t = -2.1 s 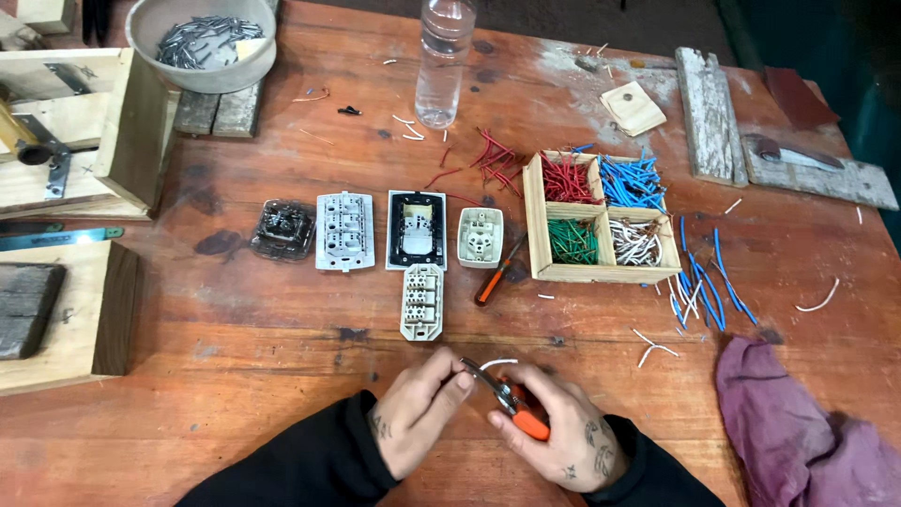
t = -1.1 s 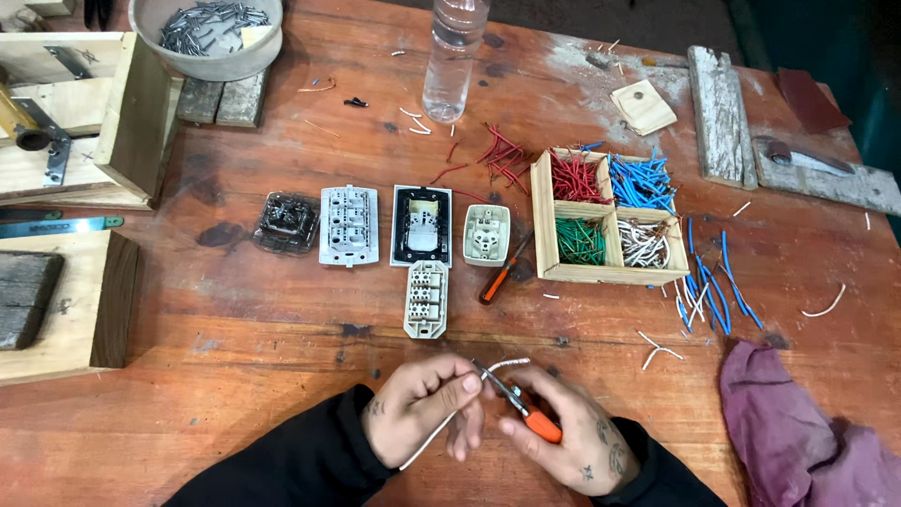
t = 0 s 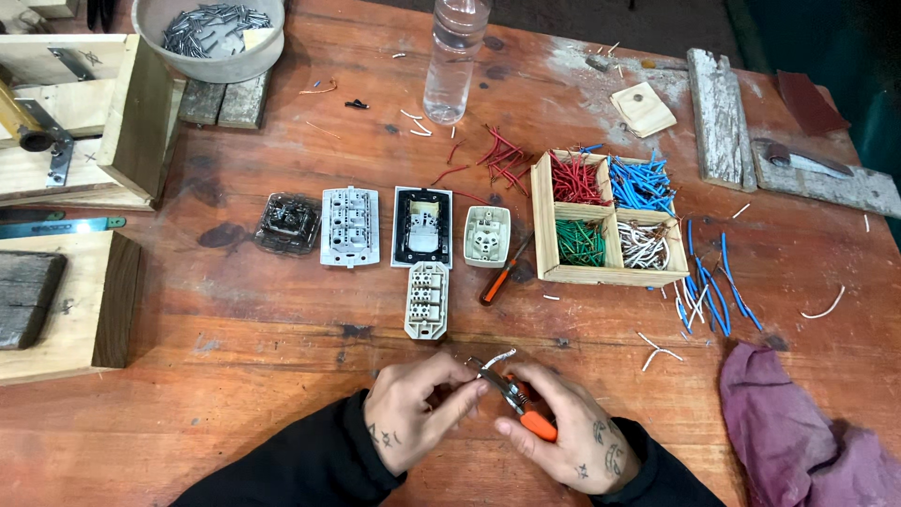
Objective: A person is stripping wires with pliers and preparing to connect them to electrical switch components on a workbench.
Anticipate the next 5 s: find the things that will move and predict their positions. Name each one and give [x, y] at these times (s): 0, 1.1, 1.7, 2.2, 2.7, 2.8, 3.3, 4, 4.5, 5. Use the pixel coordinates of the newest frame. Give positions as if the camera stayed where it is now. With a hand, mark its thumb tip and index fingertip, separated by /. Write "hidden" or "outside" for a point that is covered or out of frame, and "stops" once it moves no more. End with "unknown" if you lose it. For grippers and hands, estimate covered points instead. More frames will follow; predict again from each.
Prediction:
orange-handled cutting pliers: [521, 407] [529, 397] [525, 403] [522, 405] [806, 345] [855, 361] [567, 370] [509, 402] stops
white insulated wire: [477, 375] [485, 379] [484, 380] [482, 385] [491, 411] [482, 373] [473, 364] [482, 367] stops
left hand: [484, 388]/[472, 391] [480, 389]/[500, 381] [474, 387]/[491, 392] [475, 393]/[482, 402] [481, 414]/[490, 417] [472, 387]/[486, 389] [463, 372]/[481, 356] [476, 384]/[466, 376] [475, 387]/[471, 379] [474, 387]/[468, 391]
right hand: [499, 425]/[503, 371] [513, 418]/[493, 380] [508, 428]/[490, 386] [507, 428]/[504, 376] [793, 340]/[779, 304] [860, 358]/[843, 317] [548, 377]/[557, 325] [495, 418]/[502, 370] [495, 421]/[501, 371] [493, 424]/[500, 380]

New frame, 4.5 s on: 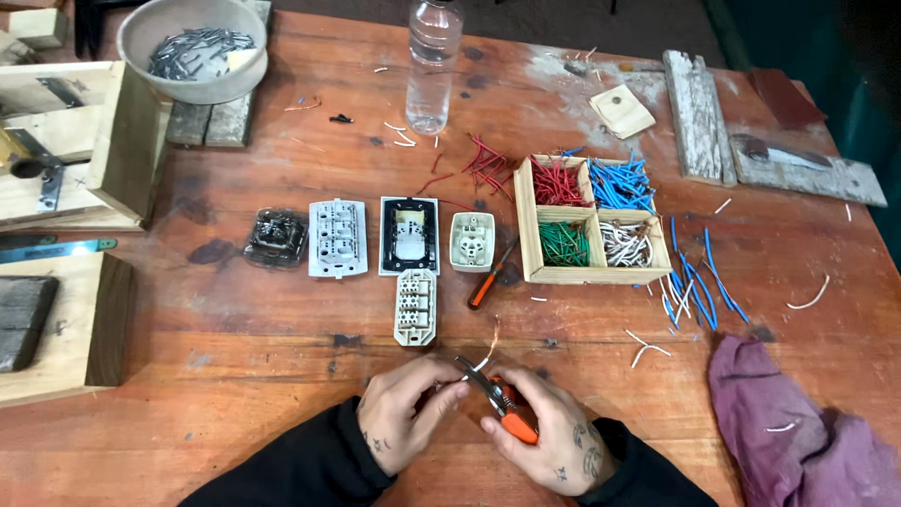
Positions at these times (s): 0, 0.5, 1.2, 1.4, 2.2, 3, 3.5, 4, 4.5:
white insulated wire: [466, 376] [468, 373] [466, 374] [467, 379] [460, 409] [462, 379] stops
left hand: [462, 391]/[459, 383] [462, 391]/[456, 395] [458, 386]/[454, 386] [460, 391]/[456, 396] [464, 395]/[477, 418] [459, 392]/[486, 379] [461, 385]/[456, 396] [458, 387]/[471, 380] [460, 388]/[474, 391]
right hand: [486, 424]/[490, 375] [483, 427]/[489, 383] [479, 428]/[487, 385] [481, 425]/[485, 389] [488, 437]/[490, 397] [494, 423]/[488, 379] [487, 437]/[487, 386] [489, 433]/[484, 387] [486, 436]/[485, 394]

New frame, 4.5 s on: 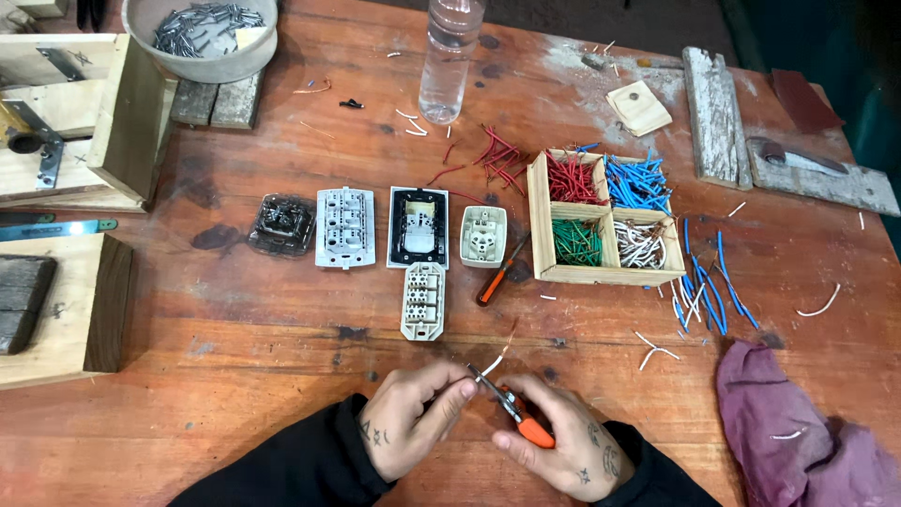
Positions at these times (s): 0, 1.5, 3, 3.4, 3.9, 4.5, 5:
orange-handled cutting pliers: [514, 410] [523, 408] [644, 334] [586, 361] [551, 378] [752, 329] [578, 360]
white insulated wire: [479, 377] [480, 379] [475, 387] [464, 375] [446, 362] [455, 363] [446, 355]
left hand: [471, 388]/[484, 392] [473, 388]/[469, 402] [468, 404]/[479, 406] [456, 386]/[474, 388] [447, 375]/[458, 373] [450, 372]/[453, 315] [450, 364]/[448, 383]
right hand: [495, 437]/[494, 394] [502, 432]/[490, 387] [615, 355]/[613, 327] [562, 367]/[574, 338] [534, 385]/[545, 344] [761, 321]/[742, 300] [559, 372]/[575, 323]

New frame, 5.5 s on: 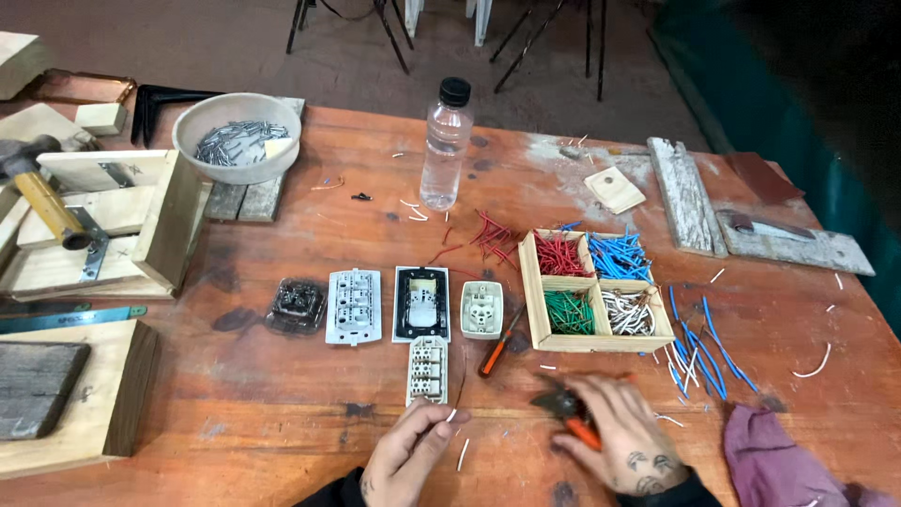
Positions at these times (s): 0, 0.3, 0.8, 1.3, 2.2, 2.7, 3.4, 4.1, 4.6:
orange-handled cutting pliers: [574, 415] [602, 399] [571, 397] stops
white insulated wire: [452, 414] [467, 426] [492, 475] [494, 473] [501, 480] [502, 482] [500, 482] [501, 476] [496, 486]
left hand: [446, 425]/[465, 416] [464, 444]/[478, 430] [488, 483]/[479, 465] [498, 504]/[485, 472] [490, 496]/[492, 476] [495, 506]/[481, 493] [490, 500]/[484, 506] [488, 493]/[475, 493] [477, 489]/[480, 488]
right hand: [557, 439]/[571, 380] [605, 410]/[608, 380] [501, 469]/[496, 464] [516, 456]/[511, 464] [520, 460]/[514, 473] [523, 457]/[522, 476] [535, 452]/[525, 466] [545, 448]/[535, 460] [558, 450]/[547, 458]

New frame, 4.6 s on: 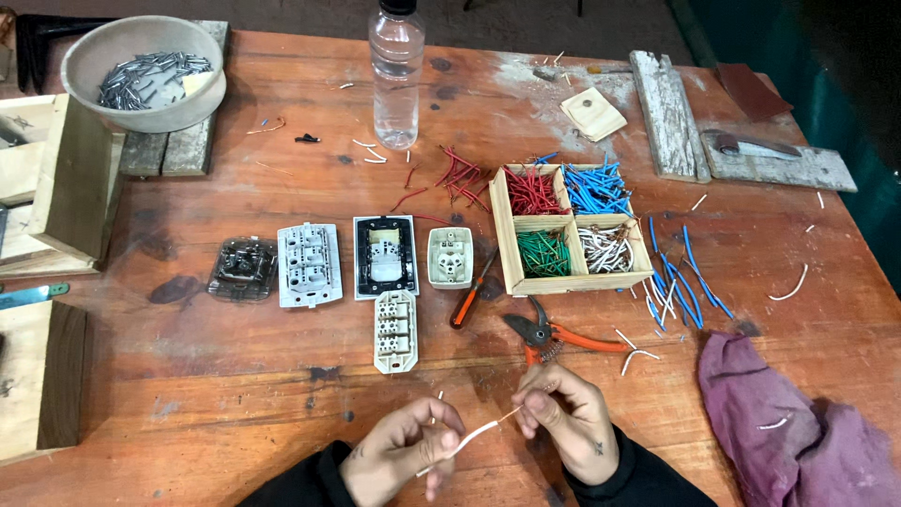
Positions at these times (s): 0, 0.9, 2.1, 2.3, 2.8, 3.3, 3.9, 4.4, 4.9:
white insulated wire: [472, 435] [477, 409] [485, 416] [484, 417] [496, 456] [480, 451] [474, 410] [483, 425] [443, 390]
left hand: [453, 439]/[457, 436] [437, 414]/[431, 439] [454, 437]/[457, 423] [453, 432]/[456, 421] [466, 484]/[469, 487] [456, 474]/[462, 492] [455, 436]/[452, 440] [462, 446]/[448, 446] [442, 411]/[442, 407]
right hand: [533, 397]/[522, 404] [546, 383]/[535, 389] [558, 377]/[548, 383] [562, 380]/[553, 389] [563, 386]/[552, 394] [611, 355]/[598, 363] [502, 417]/[487, 386] [476, 441]/[470, 428] [533, 425]/[573, 326]

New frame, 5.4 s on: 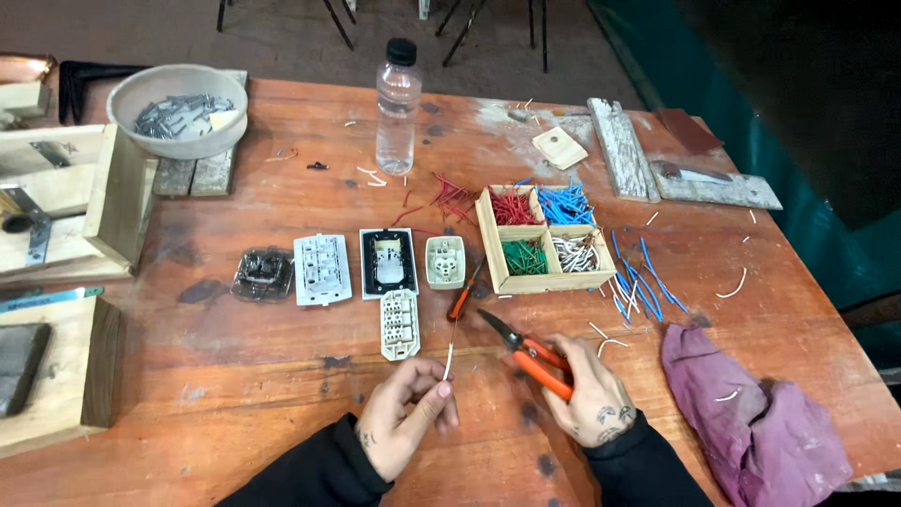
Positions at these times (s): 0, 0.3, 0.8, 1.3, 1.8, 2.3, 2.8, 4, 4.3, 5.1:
orange-handled cutting pliers: [529, 353] [517, 349] [476, 385] [470, 401] [478, 404] [469, 397] [472, 406] [467, 404] [471, 402] [475, 391]
white insulated wire: [448, 366] [432, 346] [424, 347] [427, 349] [429, 349] stops
left hand: [444, 385]/[445, 384] [426, 367]/[434, 362] [416, 359]/[417, 361] [421, 363]/[420, 365] [424, 361]/[423, 360] [425, 363]/[426, 362] [428, 366]/[425, 363] [424, 369]/[425, 369] stops
right hand: [549, 387]/[549, 336] [504, 392]/[501, 361] [470, 419]/[469, 372] [469, 440]/[469, 374] [476, 445]/[478, 382] [465, 434]/[464, 377] [470, 443]/[473, 387] [466, 445]/[465, 375] [469, 441]/[467, 386] [483, 421]/[453, 398]

